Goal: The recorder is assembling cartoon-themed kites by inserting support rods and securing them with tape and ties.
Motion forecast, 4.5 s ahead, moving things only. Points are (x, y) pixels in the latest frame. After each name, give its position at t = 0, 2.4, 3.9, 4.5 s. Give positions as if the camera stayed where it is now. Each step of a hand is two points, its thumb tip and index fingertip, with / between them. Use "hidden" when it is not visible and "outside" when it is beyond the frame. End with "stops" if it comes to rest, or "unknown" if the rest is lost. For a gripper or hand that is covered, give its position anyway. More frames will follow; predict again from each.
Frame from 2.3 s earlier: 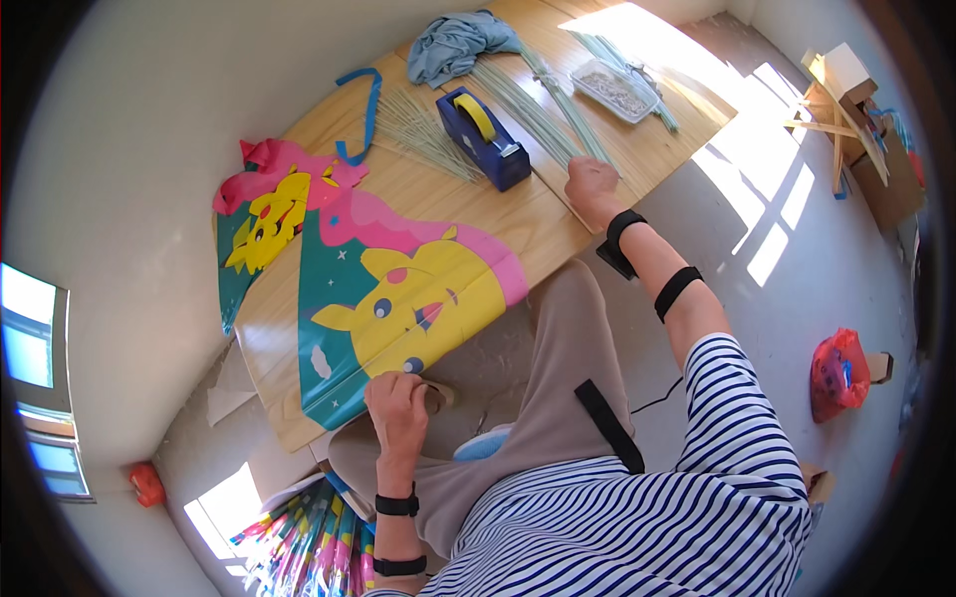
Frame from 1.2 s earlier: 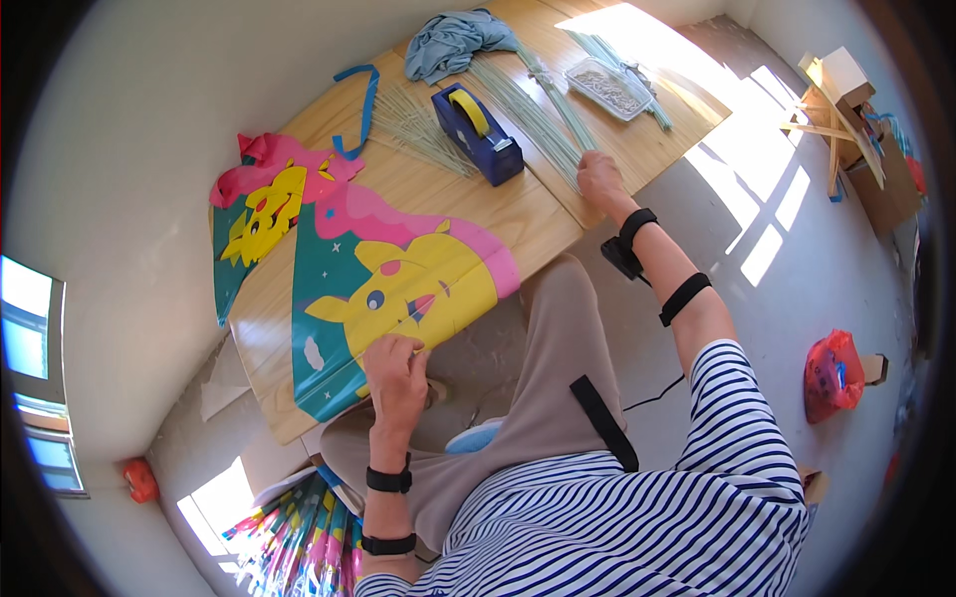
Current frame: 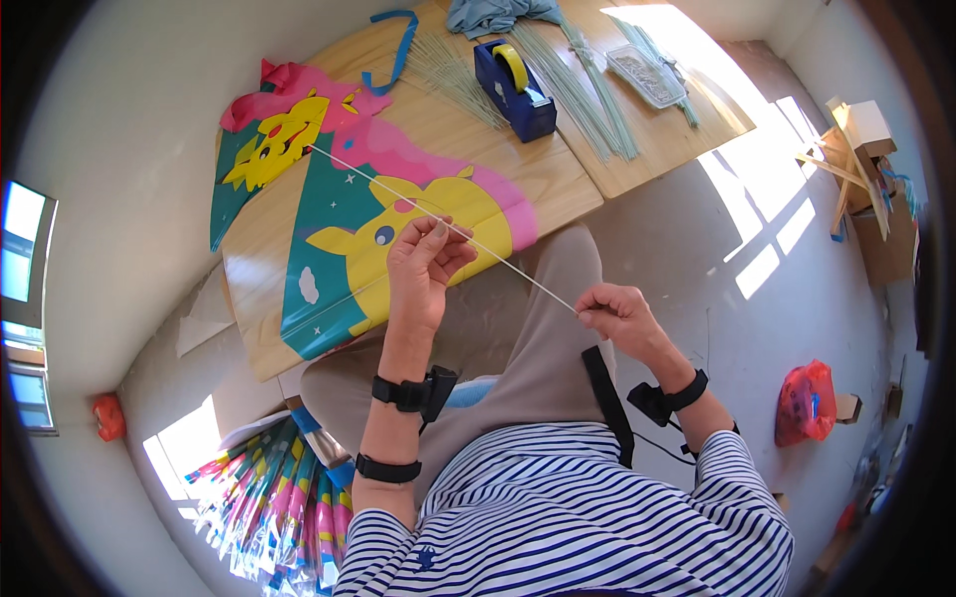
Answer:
thin pale support rod: (445, 227) (615, 253) (575, 244) (614, 253)
left hand: (440, 223)/(445, 223) (590, 223)/(592, 223) (560, 209)/(563, 213) (596, 227)/(596, 233)
right hand: (586, 317)/(582, 313) (679, 371)/(679, 368) (679, 382)/(680, 375) (671, 387)/(673, 382)

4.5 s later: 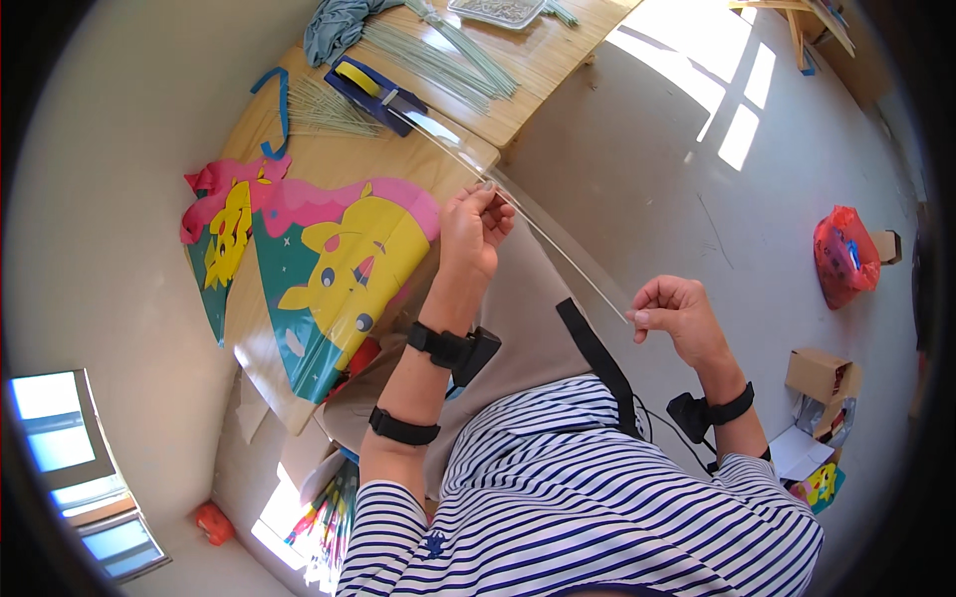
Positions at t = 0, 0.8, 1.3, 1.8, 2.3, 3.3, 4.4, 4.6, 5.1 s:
thin pale support rod: (511, 203) (370, 175) (376, 67) (409, 132) (421, 140) (430, 124) (313, 369) (312, 381) (310, 360)
strip of clear tape: (530, 201) (530, 194) (529, 197) (519, 194) (518, 197) (539, 191) (329, 357) (323, 372) (314, 359)
left hand: (488, 185)/(491, 189) (347, 162)/(350, 165) (359, 62)/(358, 64) (392, 119)/(392, 122) (397, 114)/(395, 118) (417, 105)/(415, 108) (237, 419)/(227, 419) (247, 434)/(241, 434) (259, 427)/(255, 429)
right hand: (638, 316)/(639, 309) (650, 301)/(649, 294) (639, 302)/(638, 296) (636, 300)/(635, 296) (635, 299)/(633, 294) (658, 292)/(659, 289) (508, 221)/(508, 222) (476, 216)/(476, 217) (414, 207)/(414, 206)

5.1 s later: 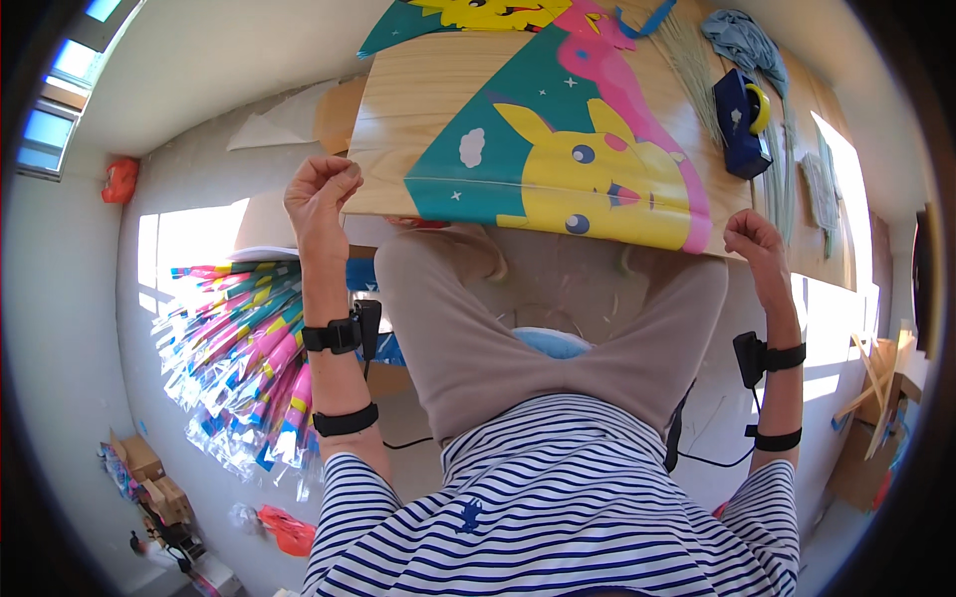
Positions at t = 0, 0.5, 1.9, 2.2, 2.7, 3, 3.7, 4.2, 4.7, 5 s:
strip of clear tape: (541, 203) (546, 200) (533, 183) stops
left hand: (348, 170)/(340, 166) (368, 178)/(363, 172) (365, 174)/(359, 167) (363, 174)/(357, 168) (361, 177)/(354, 170) (362, 177)/(355, 169) (380, 178)/(371, 170) stops
right hand: (727, 234)/(727, 233) (691, 202)/(691, 199) (673, 189)/(674, 193) (670, 189)/(670, 193) (667, 193)/(666, 195) (668, 192)/(667, 194) (678, 199)/(680, 201) stops

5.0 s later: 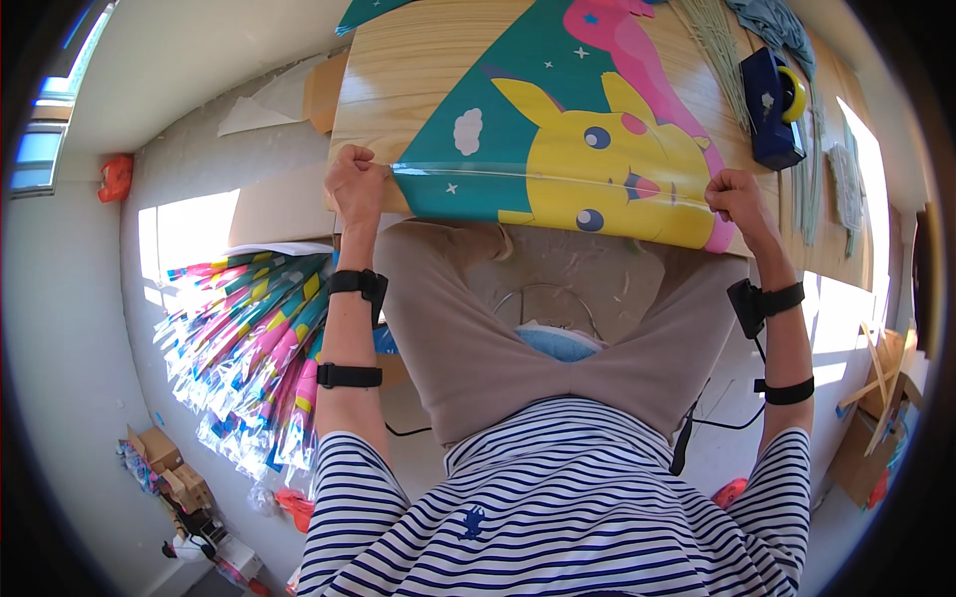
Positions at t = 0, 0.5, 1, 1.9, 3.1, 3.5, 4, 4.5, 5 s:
left hand: (379, 167)/(369, 158) (376, 168)/(365, 159) (381, 172)/(369, 171) (377, 170)/(368, 170) (625, 265)/(634, 220) (636, 260)/(641, 209) (630, 269)/(637, 232) (514, 201)/(515, 189) (512, 179)/(513, 179)

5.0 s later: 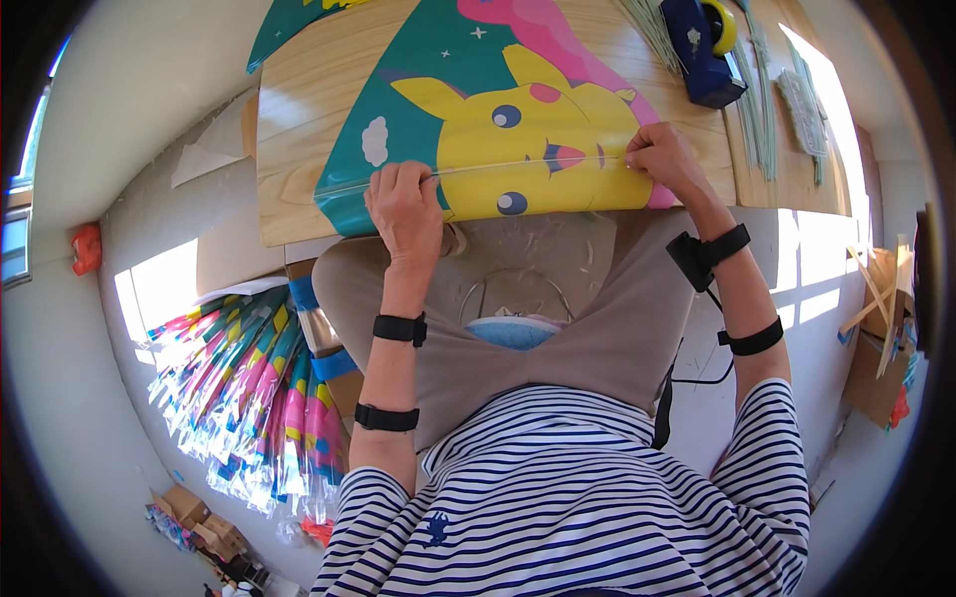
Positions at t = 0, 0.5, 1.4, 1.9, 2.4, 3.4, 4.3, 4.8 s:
left hand: (428, 179)/(428, 179) (434, 173)/(430, 175) (437, 169)/(432, 171) (436, 170)/(430, 170) (437, 170)/(430, 169) (433, 168)/(429, 169) (442, 155)/(441, 154) (584, 131)/(586, 129)

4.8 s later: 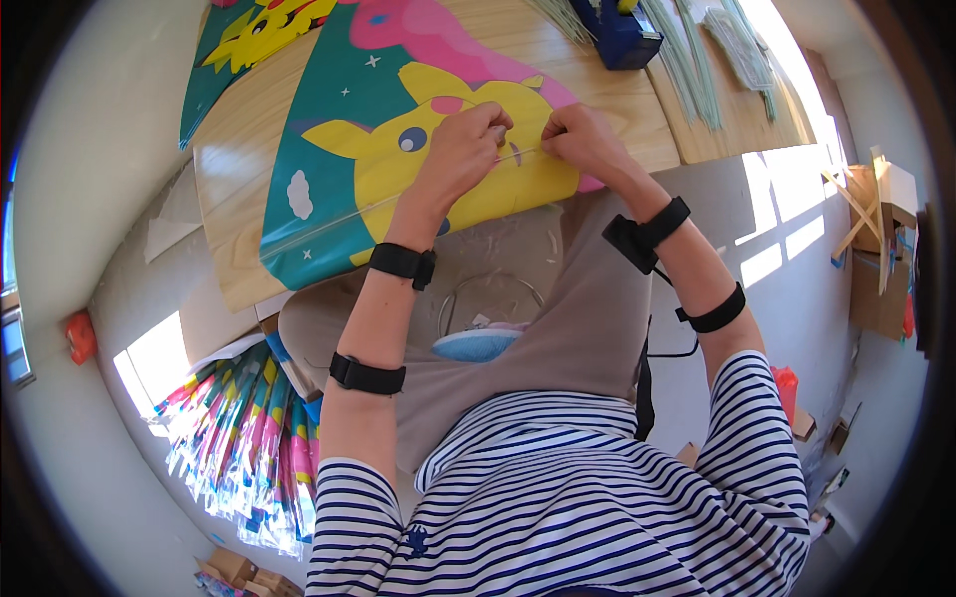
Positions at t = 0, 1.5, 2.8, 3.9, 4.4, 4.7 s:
left hand: (495, 132)/(498, 129) (509, 144)/(509, 132) (508, 247)/(521, 206) (502, 237)/(485, 162) stops
right hand: (547, 144)/(548, 141) (543, 143)/(549, 138) (543, 137)/(547, 133) (551, 131)/(550, 126) (509, 203)/(514, 150) (516, 212)/(531, 146)

